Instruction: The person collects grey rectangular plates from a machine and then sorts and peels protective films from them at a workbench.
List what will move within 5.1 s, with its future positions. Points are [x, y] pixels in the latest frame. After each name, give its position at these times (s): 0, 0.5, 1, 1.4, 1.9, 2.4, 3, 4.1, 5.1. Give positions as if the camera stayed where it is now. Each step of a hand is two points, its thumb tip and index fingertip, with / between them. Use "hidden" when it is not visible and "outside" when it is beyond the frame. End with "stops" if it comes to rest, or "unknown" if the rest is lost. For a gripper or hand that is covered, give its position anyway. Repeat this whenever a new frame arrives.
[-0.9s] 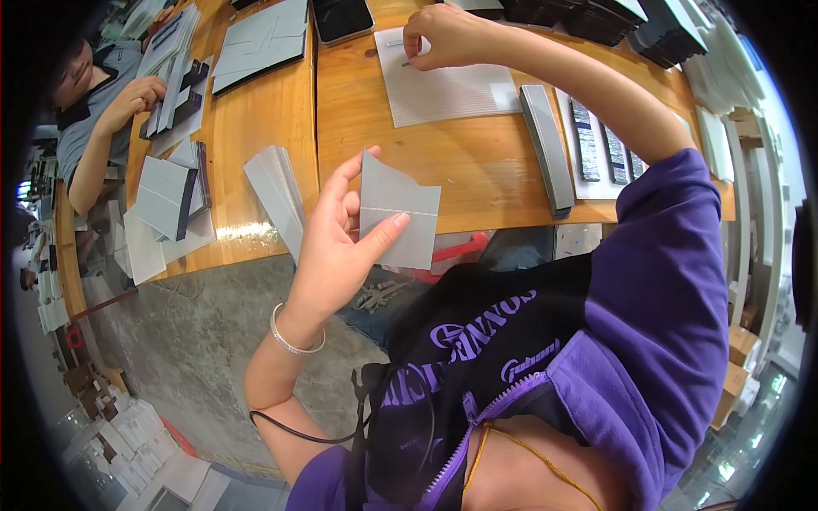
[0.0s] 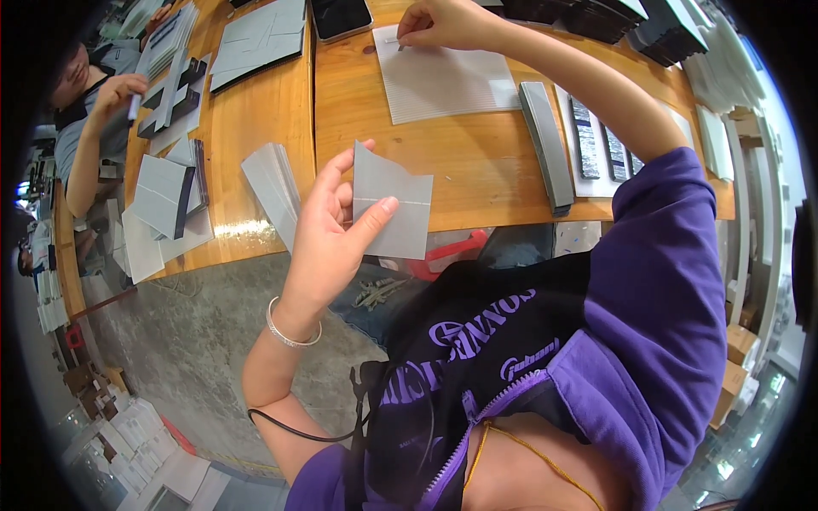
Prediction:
grey creased card pieces: [391, 204] [398, 206] [420, 216] [470, 225] [514, 229] [544, 217] [555, 223] [537, 196] [546, 198]
small strip of adhesive film: [400, 49] [393, 41] [449, 73] [505, 114] [578, 186] hidden hidden hidden hidden
left hand: [393, 203]/[370, 151] [382, 185]/[388, 185] [413, 187]/[412, 194] [476, 203]/[464, 204] [523, 192]/[513, 194] [564, 210]/[541, 176] [575, 222]/[553, 184] [556, 216]/[541, 197] [558, 220]/[549, 206]
right hand: [410, 39]/[411, 36] [406, 38]/[410, 33] [428, 155]/[432, 154] [495, 195]/[497, 191] [587, 200]/[589, 191] [677, 240]/[678, 235] [582, 234]/[571, 212] [560, 217]/[556, 210] [573, 222]/[573, 218]

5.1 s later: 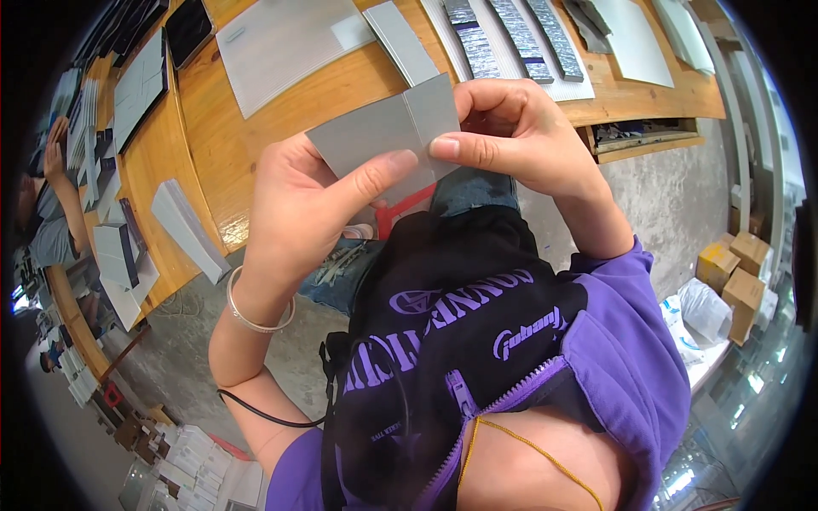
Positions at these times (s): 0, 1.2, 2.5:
grey creased card pieces: [387, 138] [381, 121] [402, 121]
left hand: [404, 162]/[400, 145] [390, 155]/[374, 118] [378, 164]/[369, 110]
right hand: [440, 155]/[446, 148] [417, 150]/[416, 132] [447, 128]/[436, 94]

